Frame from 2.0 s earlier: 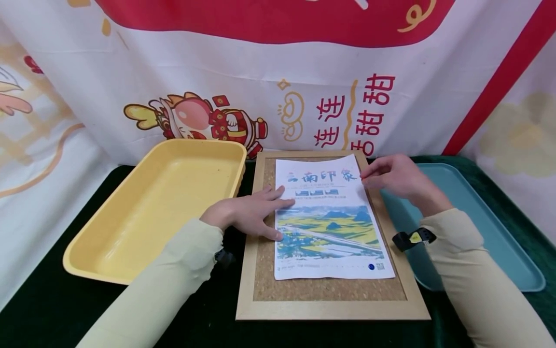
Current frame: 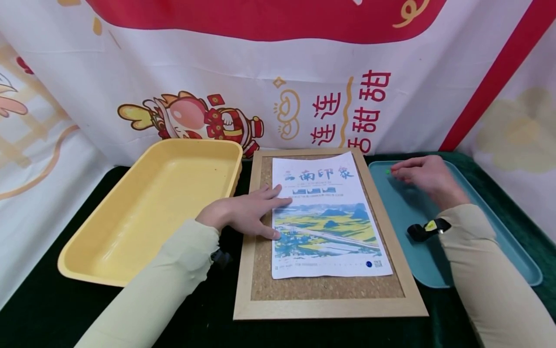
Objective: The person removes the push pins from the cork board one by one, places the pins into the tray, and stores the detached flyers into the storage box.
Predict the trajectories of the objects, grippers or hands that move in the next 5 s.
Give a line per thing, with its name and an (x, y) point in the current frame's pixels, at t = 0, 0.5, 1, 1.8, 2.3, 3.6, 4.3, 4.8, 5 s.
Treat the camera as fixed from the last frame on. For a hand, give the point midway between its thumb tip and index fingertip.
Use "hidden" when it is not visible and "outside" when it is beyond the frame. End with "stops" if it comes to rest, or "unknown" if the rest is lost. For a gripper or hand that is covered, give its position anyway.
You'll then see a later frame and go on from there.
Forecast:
right hand: (389, 168) (388, 173) (389, 174) (388, 176) (387, 176) (384, 168) (369, 160) (363, 179) (363, 192)

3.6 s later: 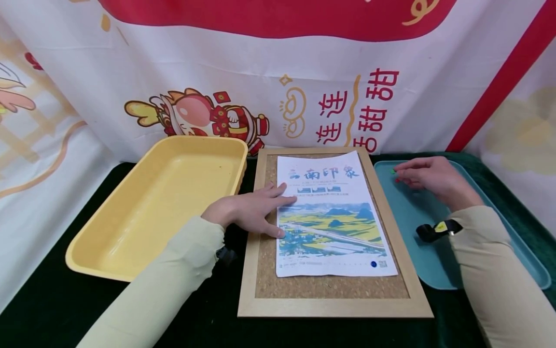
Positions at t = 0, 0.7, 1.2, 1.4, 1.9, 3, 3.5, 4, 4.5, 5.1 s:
right hand: (390, 168) (376, 159) (369, 179) (368, 192) (365, 231) (369, 263) (368, 264) (369, 266) (369, 260) (366, 257)

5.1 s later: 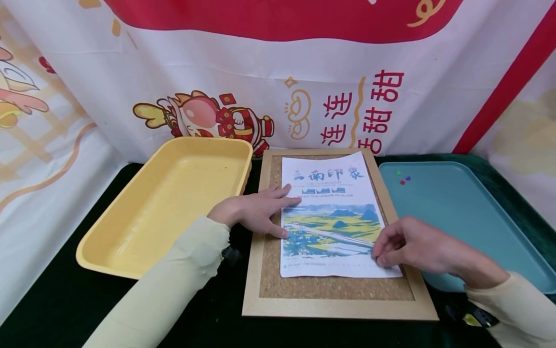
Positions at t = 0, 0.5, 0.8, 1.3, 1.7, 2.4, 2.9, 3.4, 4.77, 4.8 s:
dark blue push pin: (374, 258) (374, 249) (378, 230) (385, 199) (391, 188) (396, 165) (403, 168) (408, 170) (409, 183) (410, 183)
right hand: (370, 258) (369, 246) (370, 228) (378, 198) (384, 185) (390, 162) (398, 163) (404, 165) (410, 179) (410, 178)

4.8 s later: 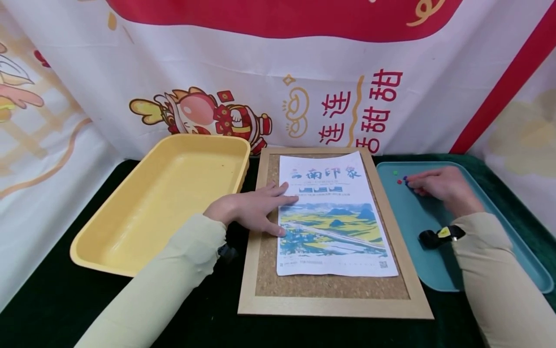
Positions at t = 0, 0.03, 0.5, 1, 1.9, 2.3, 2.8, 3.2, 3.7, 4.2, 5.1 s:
landscape flyer: (329, 214) (329, 214) (329, 214) (329, 214) (329, 213) (329, 213) (328, 212) (331, 203) (330, 196) (327, 191) (319, 184)
right hand: (407, 178) (407, 178) (405, 173) (371, 167) (361, 175) (360, 178) (361, 180) (364, 176) (367, 173) (366, 169) (360, 164)

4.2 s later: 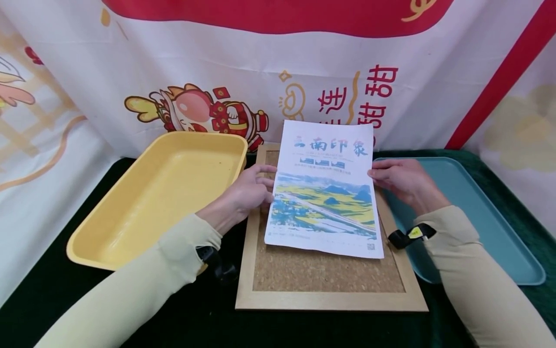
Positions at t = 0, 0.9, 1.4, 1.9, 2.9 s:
landscape flyer: (324, 188) (316, 181) (300, 174) (266, 168) (176, 179)
left hand: (271, 182) (262, 178) (245, 170) (215, 168) (126, 177)
right hand: (362, 166) (356, 161) (343, 153) (313, 147) (231, 156)

